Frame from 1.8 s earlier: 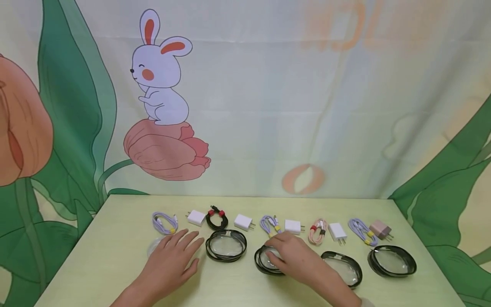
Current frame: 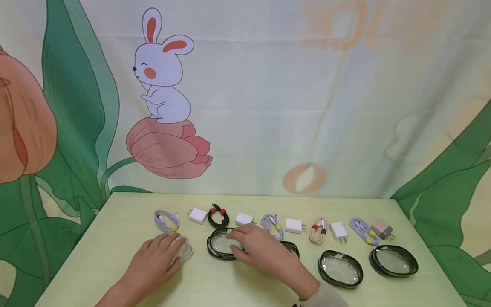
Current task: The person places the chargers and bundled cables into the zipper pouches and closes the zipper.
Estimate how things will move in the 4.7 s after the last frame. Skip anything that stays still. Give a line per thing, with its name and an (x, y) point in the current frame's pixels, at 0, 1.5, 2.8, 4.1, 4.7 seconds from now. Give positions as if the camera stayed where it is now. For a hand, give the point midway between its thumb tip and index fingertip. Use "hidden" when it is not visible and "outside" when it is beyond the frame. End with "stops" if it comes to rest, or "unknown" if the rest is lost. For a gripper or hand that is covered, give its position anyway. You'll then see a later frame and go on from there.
clear zipper pouch with white trim: (176, 250) (171, 253) (164, 257) (153, 255) (154, 255)
left hand: (184, 239) (178, 242) (173, 242) (163, 242) (165, 242)
right hand: (225, 232) (200, 227) (180, 219) (166, 207) (167, 215)

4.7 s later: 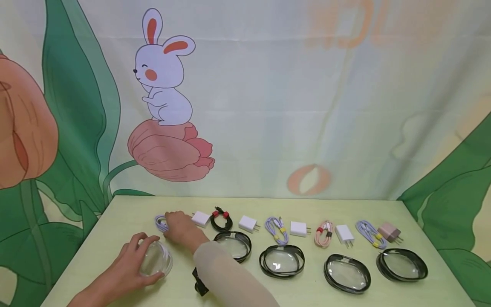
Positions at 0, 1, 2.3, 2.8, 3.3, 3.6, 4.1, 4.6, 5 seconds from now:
coiled lavender cable with yellow ties: (163, 223) (165, 225) (166, 248) (167, 248) (166, 249) stops
right hand: (170, 218) (174, 222) (172, 238) (172, 238) (171, 235) (170, 237) (173, 233) (170, 236) (173, 241)

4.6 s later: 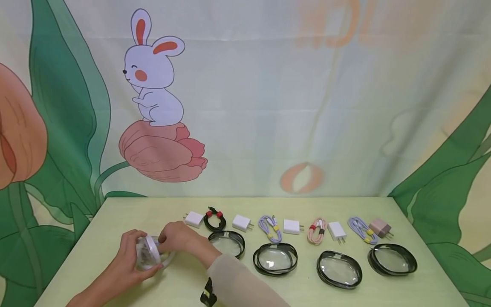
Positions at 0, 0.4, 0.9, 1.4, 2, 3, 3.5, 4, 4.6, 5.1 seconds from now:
coiled lavender cable with yellow ties: (156, 251) (155, 251) (154, 250) (164, 249) (164, 250) (167, 250) (167, 249) (167, 250) (166, 260) (164, 260)
white wall charger: (195, 219) (195, 219) (195, 219) (193, 219) (191, 218) (186, 221) (184, 224) (174, 235) (161, 246) (162, 245)
right hand: (163, 237) (167, 242) (166, 239) (171, 222) (194, 215) (189, 216) (187, 218) (176, 228) (166, 239) (166, 238)

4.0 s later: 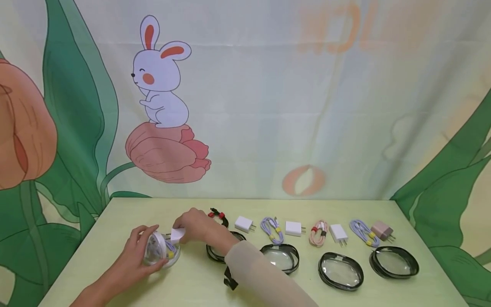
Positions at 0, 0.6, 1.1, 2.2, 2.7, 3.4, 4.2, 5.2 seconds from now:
clear zipper pouch with white trim: (160, 251) (158, 252) (158, 250) (155, 247) (157, 246) (166, 244) (167, 241) (171, 240)
coiled lavender cable with yellow ties: (170, 250) (170, 259) (168, 259) hidden hidden hidden hidden hidden
white wall charger: (177, 235) (165, 245) (165, 245) (162, 244) (164, 242) (165, 242) (170, 240) (170, 240)
right hand: (180, 228) (169, 239) (170, 238) (166, 238) (168, 236) (178, 216) (184, 218) (186, 221)

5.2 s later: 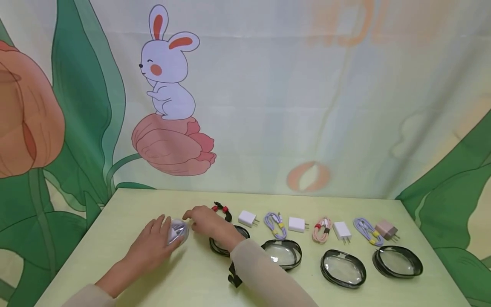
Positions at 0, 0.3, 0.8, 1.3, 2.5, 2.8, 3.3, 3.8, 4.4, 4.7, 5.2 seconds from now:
left hand: (179, 220) (175, 223) (170, 227) (172, 229) (175, 226) (175, 227) (173, 229) (175, 228) (175, 230) (175, 234) (179, 229)
right hand: (190, 214) (188, 214) (182, 221) (183, 221) (186, 223) (188, 224) (187, 222) (187, 227) stops

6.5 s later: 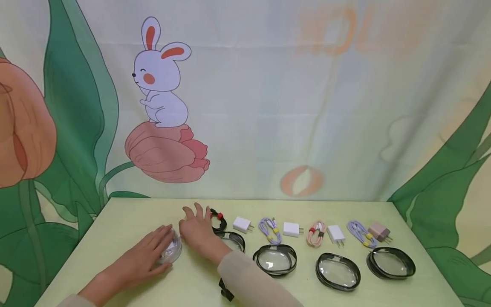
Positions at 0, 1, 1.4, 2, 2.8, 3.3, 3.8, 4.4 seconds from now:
clear zipper pouch with white trim: (170, 247) (167, 246) (168, 244) (168, 242) (166, 239) (162, 237) (159, 237) (157, 236)
white wall charger: hidden (167, 244) (168, 241) (169, 238) (169, 235) (169, 234) (165, 234) (163, 234)
left hand: (177, 237) (172, 237) (172, 234) (168, 230) (170, 230) (169, 228) (162, 230) (160, 229)
right hand: (185, 226) (183, 226) (184, 224) (186, 231) (186, 233) (177, 237) (177, 237) (172, 239)

